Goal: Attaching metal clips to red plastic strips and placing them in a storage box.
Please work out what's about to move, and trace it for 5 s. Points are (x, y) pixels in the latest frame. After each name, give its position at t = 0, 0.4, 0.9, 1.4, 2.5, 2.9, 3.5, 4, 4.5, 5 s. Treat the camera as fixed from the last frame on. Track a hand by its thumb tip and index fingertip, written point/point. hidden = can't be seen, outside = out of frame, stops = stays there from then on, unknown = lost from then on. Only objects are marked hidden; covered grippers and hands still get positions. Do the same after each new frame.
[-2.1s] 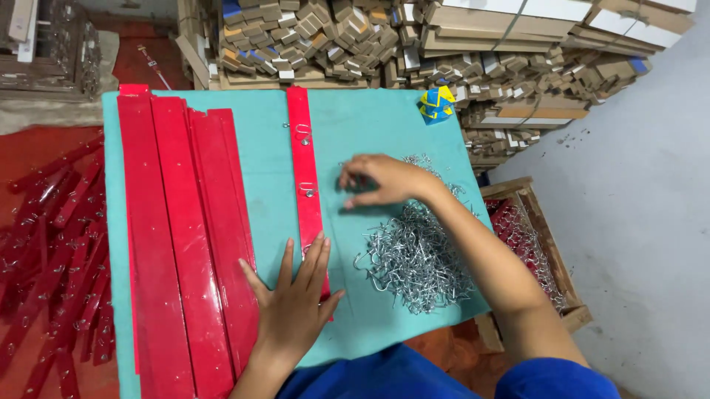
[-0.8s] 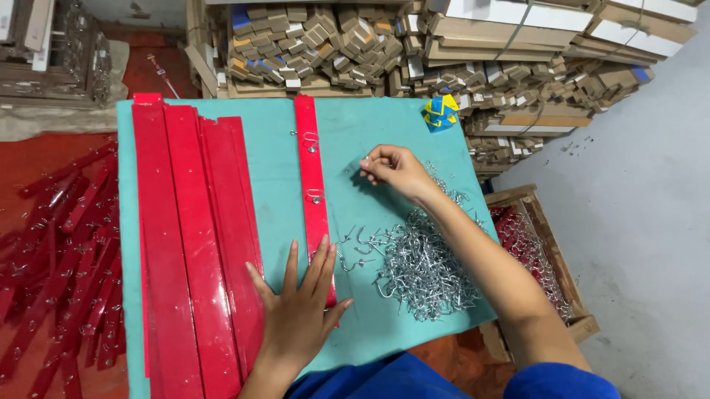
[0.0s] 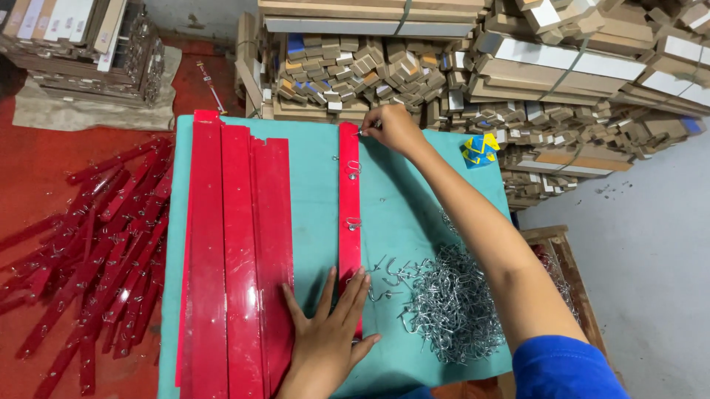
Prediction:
red strip with metal hooks: (349, 223) (350, 223) (350, 223) (350, 224) (349, 225) (349, 225) (353, 251) (357, 258) stops
metal hook clip: (361, 131) (355, 128) hidden hidden hidden hidden (359, 141) (358, 153) (364, 147) (366, 151)
left hand: (382, 337)/(367, 278) (383, 337)/(369, 277) (383, 334)/(370, 276) (385, 335)/(370, 276) (385, 334)/(370, 275) (385, 336)/(370, 276) (385, 358)/(381, 304) (382, 370)/(386, 308) (377, 364)/(387, 309) (365, 359)/(357, 292)
right hand: (371, 130)/(364, 132) (368, 131)/(368, 134) (362, 124)/(359, 129) (363, 125)/(359, 131) (362, 122)/(363, 130) (361, 131)/(361, 129) (359, 150)/(363, 150) (361, 158)/(364, 156) (362, 156)/(369, 155) (371, 158)/(375, 156)

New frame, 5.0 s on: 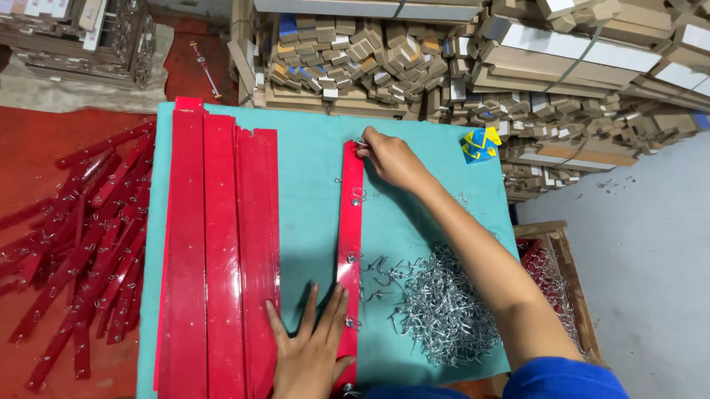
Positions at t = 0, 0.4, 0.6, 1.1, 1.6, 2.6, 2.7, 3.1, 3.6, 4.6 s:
red strip with metal hooks: (349, 258) (350, 259) (351, 259) (352, 260) (350, 260) (370, 272) (371, 272) (406, 282) (516, 309) (618, 326)
metal hook clip: (359, 143) (361, 140) (360, 141) (357, 148) (358, 149) (403, 133) (409, 135) (487, 159) (704, 294) outside
left hand: (353, 360)/(346, 293) (354, 362)/(346, 293) (355, 364)/(349, 293) (355, 363)/(348, 296) (354, 361)/(345, 301) (377, 349)/(340, 283) (378, 351)/(345, 287) (400, 371)/(378, 305) (424, 364)/(422, 295) (612, 333)/(603, 311)
right hand: (365, 151)/(369, 149) (363, 148)/(370, 149) (364, 149)/(368, 150) (360, 156)/(367, 156) (363, 142)/(361, 156) (412, 140)/(423, 110) (414, 161)/(420, 131) (452, 226)/(442, 231) (618, 312)/(596, 291) (660, 325)/(654, 323)

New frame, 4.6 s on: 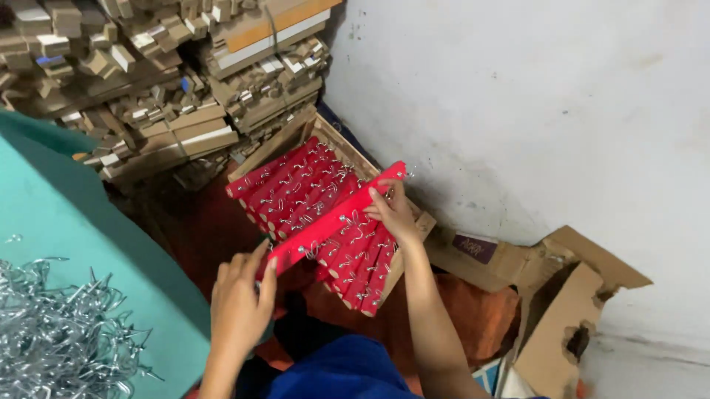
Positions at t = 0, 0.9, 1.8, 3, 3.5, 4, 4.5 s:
red strip with metal hooks: (335, 219) (279, 163) stops
metal hook clip: (405, 174) (317, 113) (311, 122) (318, 126) hidden hidden hidden
left hand: (272, 267)/(265, 241) (242, 184)/(236, 181) (220, 168)/(230, 171) (215, 171)/(231, 170) (278, 195)/(271, 183) (256, 264)/(239, 231) outside
right hand: (370, 190)/(376, 185) (307, 141)/(303, 140) (294, 153)/(294, 145) (284, 152)/(278, 143) (302, 177)/(289, 168) (248, 227)/(224, 221) outside

